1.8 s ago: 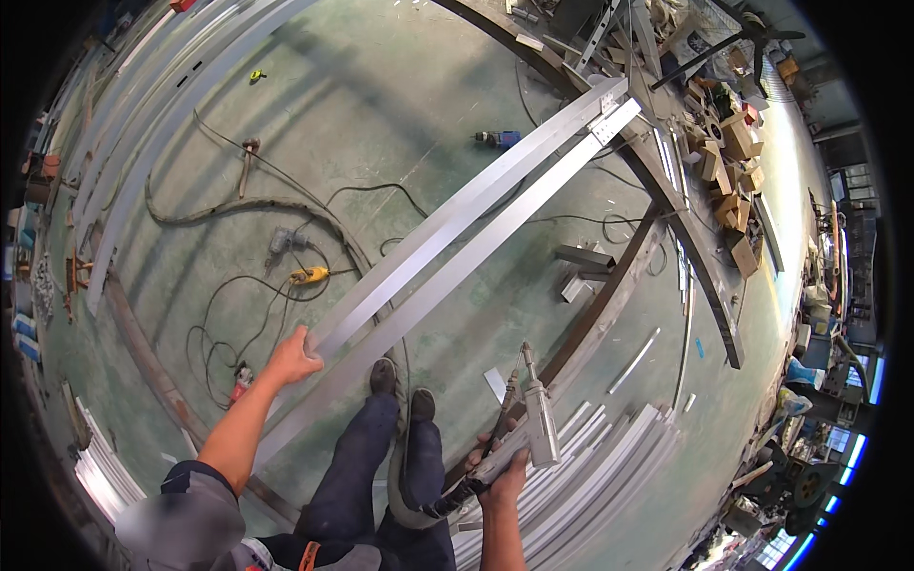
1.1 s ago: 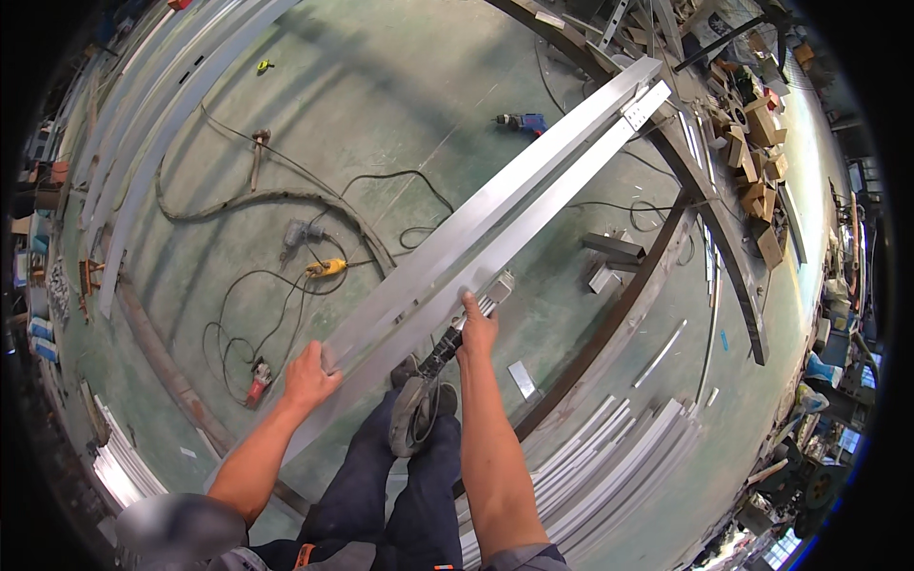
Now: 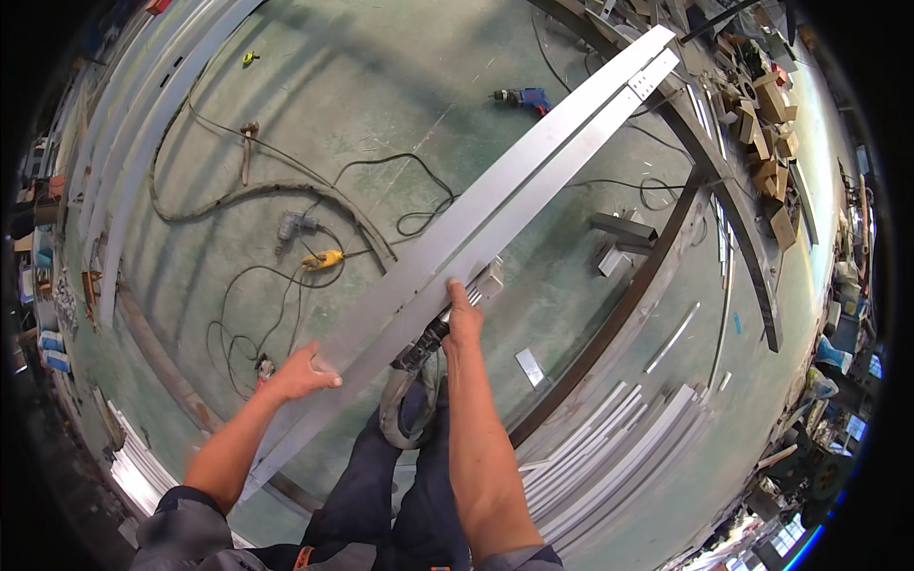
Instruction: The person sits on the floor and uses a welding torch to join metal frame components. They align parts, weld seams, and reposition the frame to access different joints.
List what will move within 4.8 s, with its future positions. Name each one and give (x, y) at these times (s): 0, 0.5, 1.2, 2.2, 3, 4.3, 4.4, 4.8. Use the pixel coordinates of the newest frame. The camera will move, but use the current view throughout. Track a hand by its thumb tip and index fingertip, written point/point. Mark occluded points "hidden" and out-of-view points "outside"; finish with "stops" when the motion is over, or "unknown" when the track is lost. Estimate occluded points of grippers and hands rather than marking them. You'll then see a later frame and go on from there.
welding torch with hose: (468, 297) (465, 294) (565, 349) (794, 200) (756, 152) (750, 129) (753, 136) (760, 168)
long aluminum square tube: (464, 224) (462, 247) (475, 238) (510, 192) (532, 259) (557, 249) (546, 238) (504, 225)
left hand: (338, 383)/(326, 352) (362, 390)/(328, 367) (366, 378)/(343, 357) (570, 167)/(553, 137) (581, 192)/(562, 156) (588, 179)/(575, 144) (586, 175)/(574, 140) (571, 174)/(560, 142)
right hand: (450, 280)/(453, 281) (465, 283)/(445, 279) (577, 344)/(547, 337) (802, 204)/(768, 190) (763, 147)/(737, 158) (756, 122)/(731, 133) (759, 129)/(732, 138) (768, 163)/(738, 166)

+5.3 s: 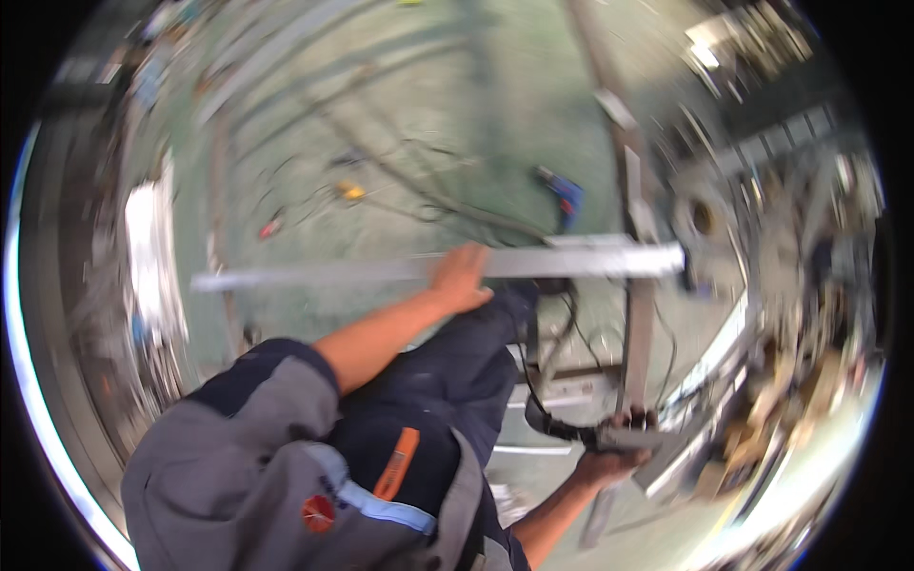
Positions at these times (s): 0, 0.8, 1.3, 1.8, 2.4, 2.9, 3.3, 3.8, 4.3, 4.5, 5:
welding torch with hose: (650, 443) (287, 303) (208, 280) (217, 262) (230, 322) (247, 358) (266, 375) (294, 476) (374, 523) (403, 551) (429, 540)
long aluminum square tube: (436, 267) (311, 266) (311, 266) (311, 266) (311, 266) (311, 266) (311, 266) (311, 266) (436, 245) (436, 253) (446, 252)
left hand: (474, 290)/(470, 250) (326, 402)/(324, 406) (267, 382)/(269, 385) (242, 354)/(239, 349) (219, 323)/(217, 315) (226, 336)/(224, 327) (235, 341)/(233, 323) (227, 312)/(226, 296) (278, 283)/(278, 265) (323, 300)/(329, 276) (393, 282)/(400, 251)
right hand: (651, 444)/(642, 403) (293, 345)/(305, 321) (217, 311)/(225, 302) (223, 287)/(232, 277) (233, 347)/(239, 333) (245, 370)/(252, 357) (256, 376)/(266, 367) (287, 464)/(307, 464) (378, 519)/(395, 514) (409, 555)/(430, 547) (445, 541)/(459, 531)

